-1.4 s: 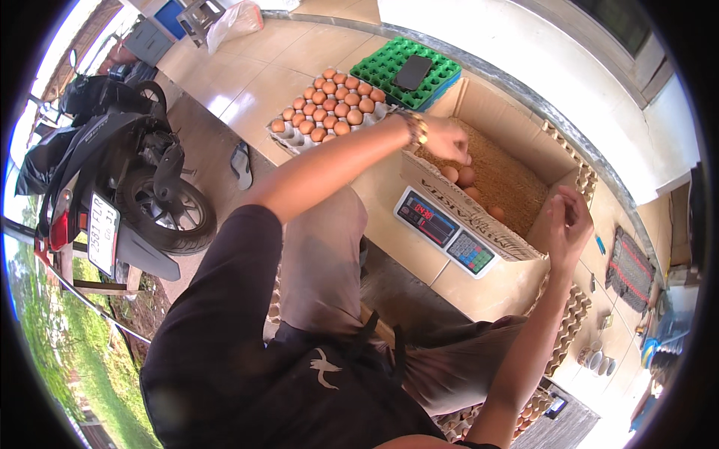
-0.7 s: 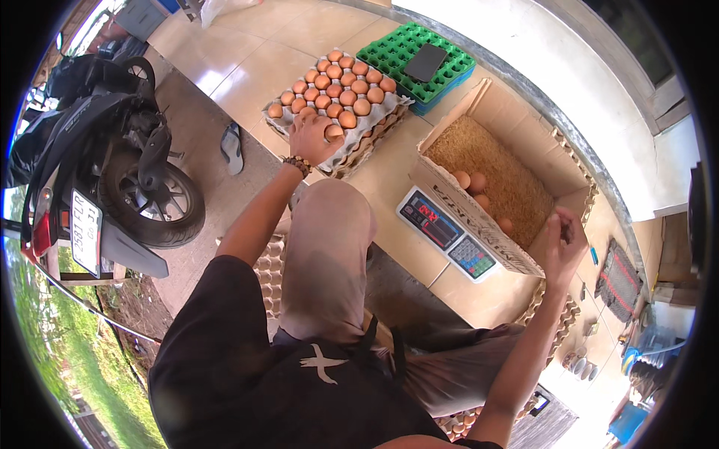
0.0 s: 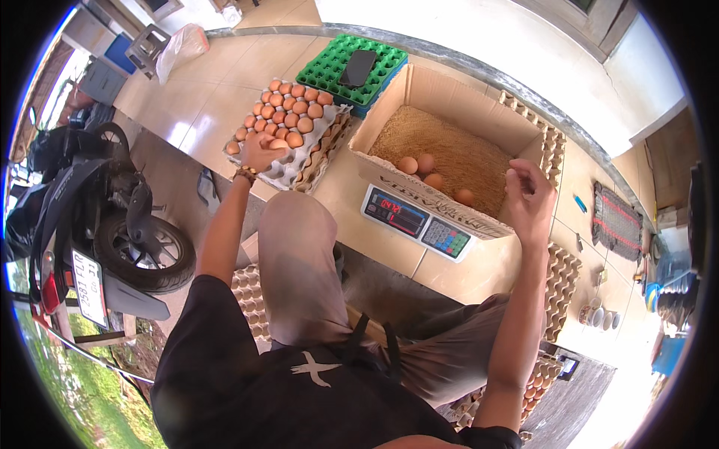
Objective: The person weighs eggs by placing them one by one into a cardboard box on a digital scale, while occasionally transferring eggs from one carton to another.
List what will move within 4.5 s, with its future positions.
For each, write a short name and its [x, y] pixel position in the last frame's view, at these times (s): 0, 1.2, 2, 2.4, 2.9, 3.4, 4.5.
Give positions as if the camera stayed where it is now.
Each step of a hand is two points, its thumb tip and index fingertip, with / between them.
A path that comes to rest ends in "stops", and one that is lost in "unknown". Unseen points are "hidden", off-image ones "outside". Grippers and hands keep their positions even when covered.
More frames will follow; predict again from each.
brown egg: [277, 144] [376, 149] stops
brown egg: [294, 139] hidden [298, 140] [298, 133] [355, 82] hidden [392, 146]
left hand: [285, 150]/[274, 144] [385, 120]/[391, 119] [305, 147]/[291, 137] [306, 145]/[291, 139] [356, 84]/[348, 85] [390, 157]/[399, 138] [272, 147]/[262, 139]
right hand: [515, 172]/[514, 164] [508, 167]/[508, 160] [496, 170]/[495, 164] [500, 172]/[500, 165] [505, 169]/[505, 162] [512, 166]/[513, 160] [495, 176]/[496, 170]

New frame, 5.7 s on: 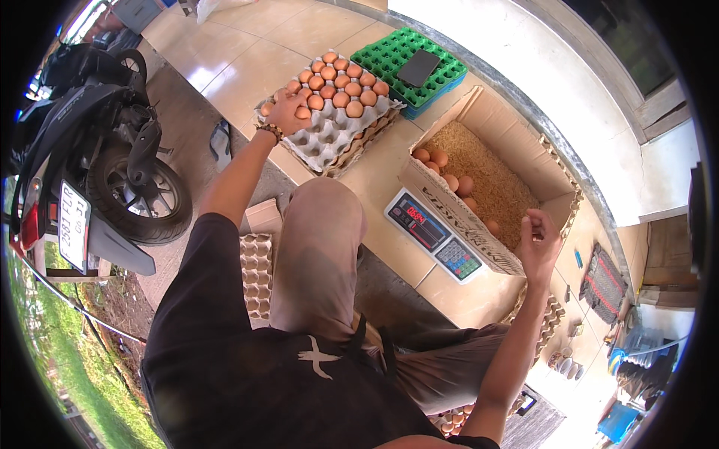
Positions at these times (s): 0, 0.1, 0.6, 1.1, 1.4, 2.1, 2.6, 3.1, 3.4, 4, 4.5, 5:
brown egg: [302, 112] [302, 112] [334, 69] [374, 90] [398, 104] [446, 138] [446, 138] [446, 138] [446, 138] hidden hidden hidden
brown egg: [266, 109] [266, 109] [266, 109] [266, 109] [266, 109] [272, 108] [261, 104] [322, 105] [399, 114] [490, 201] [498, 192] hidden
pale brown egg: [282, 97] [282, 97] [282, 97] [282, 97] [282, 97] [282, 97] [282, 97] [285, 83] [433, 125] [482, 183] [487, 166] [474, 161]
left hand: [308, 122]/[304, 106] [308, 122]/[307, 106] [338, 61]/[337, 62] [442, 150]/[448, 136] [430, 145]/[433, 143] [279, 114]/[270, 101] [268, 88]/[267, 89] [293, 88]/[290, 93] [426, 139]/[426, 126] [500, 140]/[496, 160] [465, 317]/[472, 302] [448, 300]/[445, 297]
right hand: [529, 219]/[530, 212] [529, 219]/[530, 212] [531, 217]/[533, 211] [540, 219]/[542, 214] [537, 214]/[539, 208] [541, 229]/[541, 222] [535, 220]/[534, 216] [538, 214]/[537, 207] [506, 199]/[500, 184] [466, 190]/[480, 177] [480, 171]/[488, 173] [471, 155]/[478, 158]

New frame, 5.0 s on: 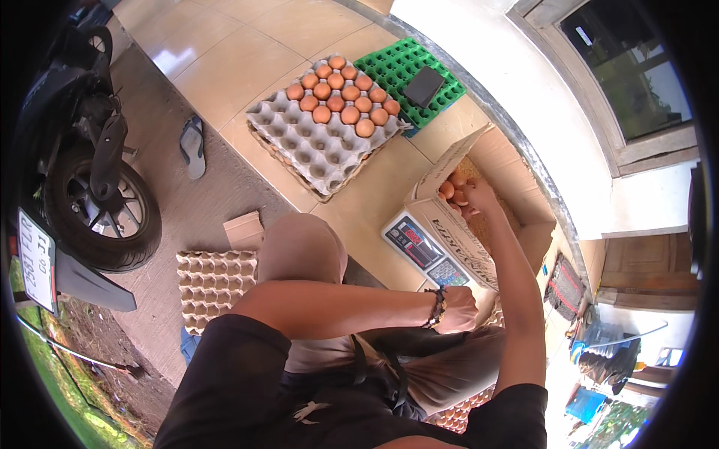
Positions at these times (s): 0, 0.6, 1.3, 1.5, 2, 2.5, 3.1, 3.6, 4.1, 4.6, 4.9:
brown egg: [364, 128] [365, 123] [431, 150] [450, 159] [493, 182] hidden hidden hidden hidden hidden hidden
brown egg: [379, 116] [379, 115] [379, 113] [393, 102] [484, 163] hidden hidden hidden [470, 167] stops
brown egg: [391, 107] [391, 107] [391, 107] [391, 107] [391, 107] [391, 107] [391, 106] [436, 111] [496, 123] hidden hidden
brown egg: [377, 94] [377, 94] [377, 94] [377, 94] [377, 94] [377, 94] [377, 94] [377, 95] [487, 98] [482, 173] [480, 167]
left hand: [453, 319]/[450, 317] [446, 319]/[445, 317] [440, 314]/[440, 312] [436, 315]/[435, 312] [429, 313]/[428, 310] [434, 310]/[433, 307] [446, 305]/[445, 302] [448, 311]/[447, 308] [433, 297]/[434, 292] stops
right hand: [466, 179]/[470, 181] [364, 132]/[373, 121] [374, 122]/[388, 108] [391, 103]/[406, 100] [490, 158]/[482, 152] [472, 155]/[469, 144] [390, 112]/[395, 99] [374, 96]/[382, 98] [489, 95]/[471, 94] [477, 173]/[478, 165] [471, 175]/[475, 166]

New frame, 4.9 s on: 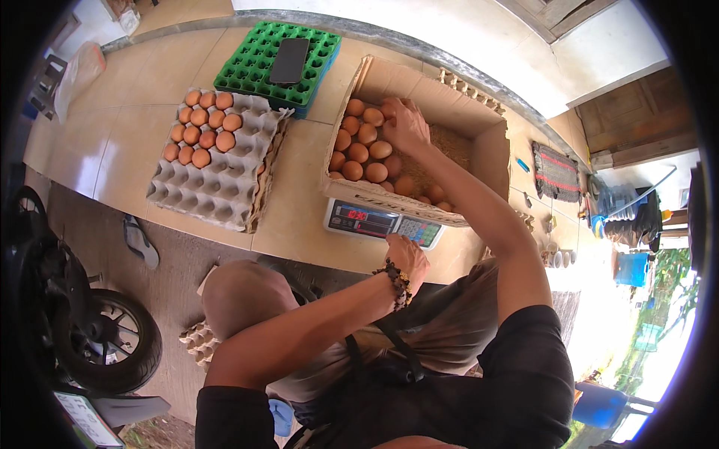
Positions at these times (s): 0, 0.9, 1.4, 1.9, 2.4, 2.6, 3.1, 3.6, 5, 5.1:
brown egg: [389, 110] [377, 104] [391, 113] [384, 145] hidden hidden hidden hidden hidden hidden
left hand: [408, 269]/[408, 261] [414, 267]/[412, 260] [408, 267]/[407, 261] [415, 261]/[416, 254] [423, 260]/[422, 252] [423, 260]/[422, 253] [430, 257]/[429, 251] [429, 259]/[428, 253] [434, 253]/[431, 241] [435, 254]/[431, 240]
right hand: [388, 121]/[388, 110] [381, 123]/[395, 90] [406, 98]/[377, 96] [376, 125]/[376, 118] [325, 63]/[324, 57] [232, 124]/[228, 113] [233, 143]/[239, 133] [241, 125]/[253, 114] [375, 50]/[375, 45] [352, 39]/[347, 32]

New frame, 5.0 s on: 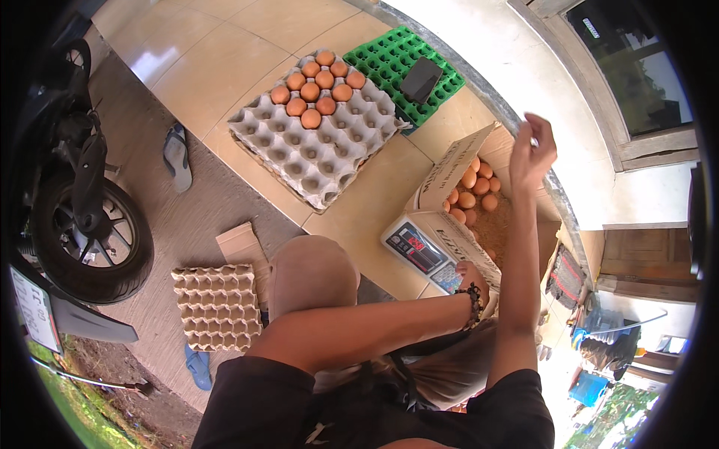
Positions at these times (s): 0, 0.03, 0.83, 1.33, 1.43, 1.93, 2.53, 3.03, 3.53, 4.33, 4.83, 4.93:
brown egg: [311, 118] [311, 118] [320, 95] [329, 104] [330, 106] [497, 229] hidden hidden hidden hidden hidden hidden
brown egg: [295, 107] [295, 107] [295, 107] [296, 92] [321, 80] [490, 207] hidden hidden hidden hidden hidden hidden
brown egg: [326, 106] [326, 106] [326, 106] [326, 106] [326, 106] [326, 106] [326, 106] [331, 101] [417, 146] [514, 215] hidden hidden
brown egg: [310, 91] [310, 91] [310, 91] [310, 91] [310, 91] [310, 91] [310, 91] [310, 91] [314, 93] [514, 199] hidden hidden
left hand: [467, 302]/[466, 291] [467, 303]/[466, 290] [460, 307]/[457, 298] [447, 305]/[445, 297] [447, 298]/[444, 290] [446, 303]/[446, 296] [462, 297]/[458, 292] [462, 316]/[463, 305] [452, 313]/[454, 302] [443, 302]/[444, 293] [460, 296]/[460, 289] [463, 291]/[462, 285]
right hand: [513, 123]/[512, 118] [508, 107]/[506, 99] [323, 80]/[319, 90] [298, 93]/[303, 95] [325, 78]/[326, 87] [490, 205]/[485, 218] [464, 112]/[462, 101] [325, 103]/[336, 97] [307, 101]/[323, 90] [514, 191]/[510, 196] [537, 148]/[540, 149] [501, 96]/[499, 90]

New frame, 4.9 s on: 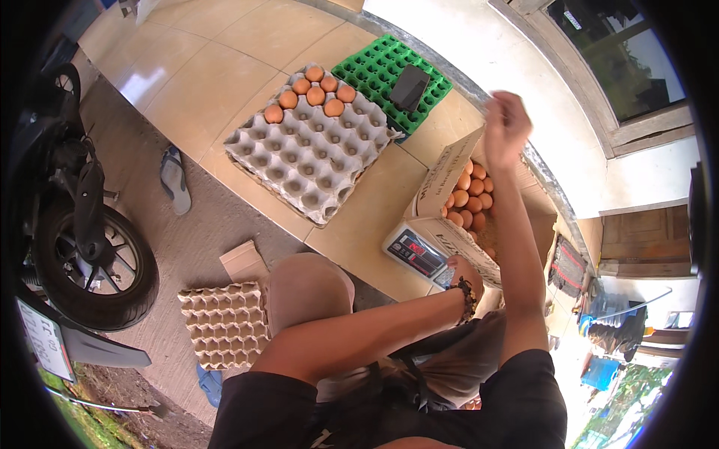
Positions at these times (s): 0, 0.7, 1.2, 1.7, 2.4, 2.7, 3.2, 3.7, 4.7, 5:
brown egg: [334, 108] [349, 84] [452, 138] [531, 197] hidden hidden hidden hidden hidden hidden
brown egg: [316, 95] [316, 95] [324, 92] [530, 179] hidden hidden hidden hidden hidden hidden
brown egg: [346, 94] [346, 94] [346, 94] [346, 94] [346, 94] [352, 95] [349, 90] [405, 89] hidden hidden
brown egg: [328, 83] [328, 83] [328, 83] [328, 83] [328, 83] [328, 83] [328, 83] [383, 65] hidden hidden
left hand: [467, 293]/[465, 286] [475, 306]/[473, 293] [467, 309]/[464, 293] [450, 310]/[451, 301] [476, 297]/[479, 281] [475, 301]/[468, 296] [486, 304]/[477, 294] [476, 299]/[467, 285] [469, 299]/[466, 298] [472, 293]/[470, 282]
right hand: [492, 101]/[489, 95] [350, 73]/[349, 80] [320, 103]/[338, 90] [538, 176]/[528, 173] [521, 137]/[522, 131] [355, 98]/[358, 90] [337, 78]/[339, 79] [392, 56]/[388, 80] [532, 199]/[531, 195] [407, 81]/[404, 69]

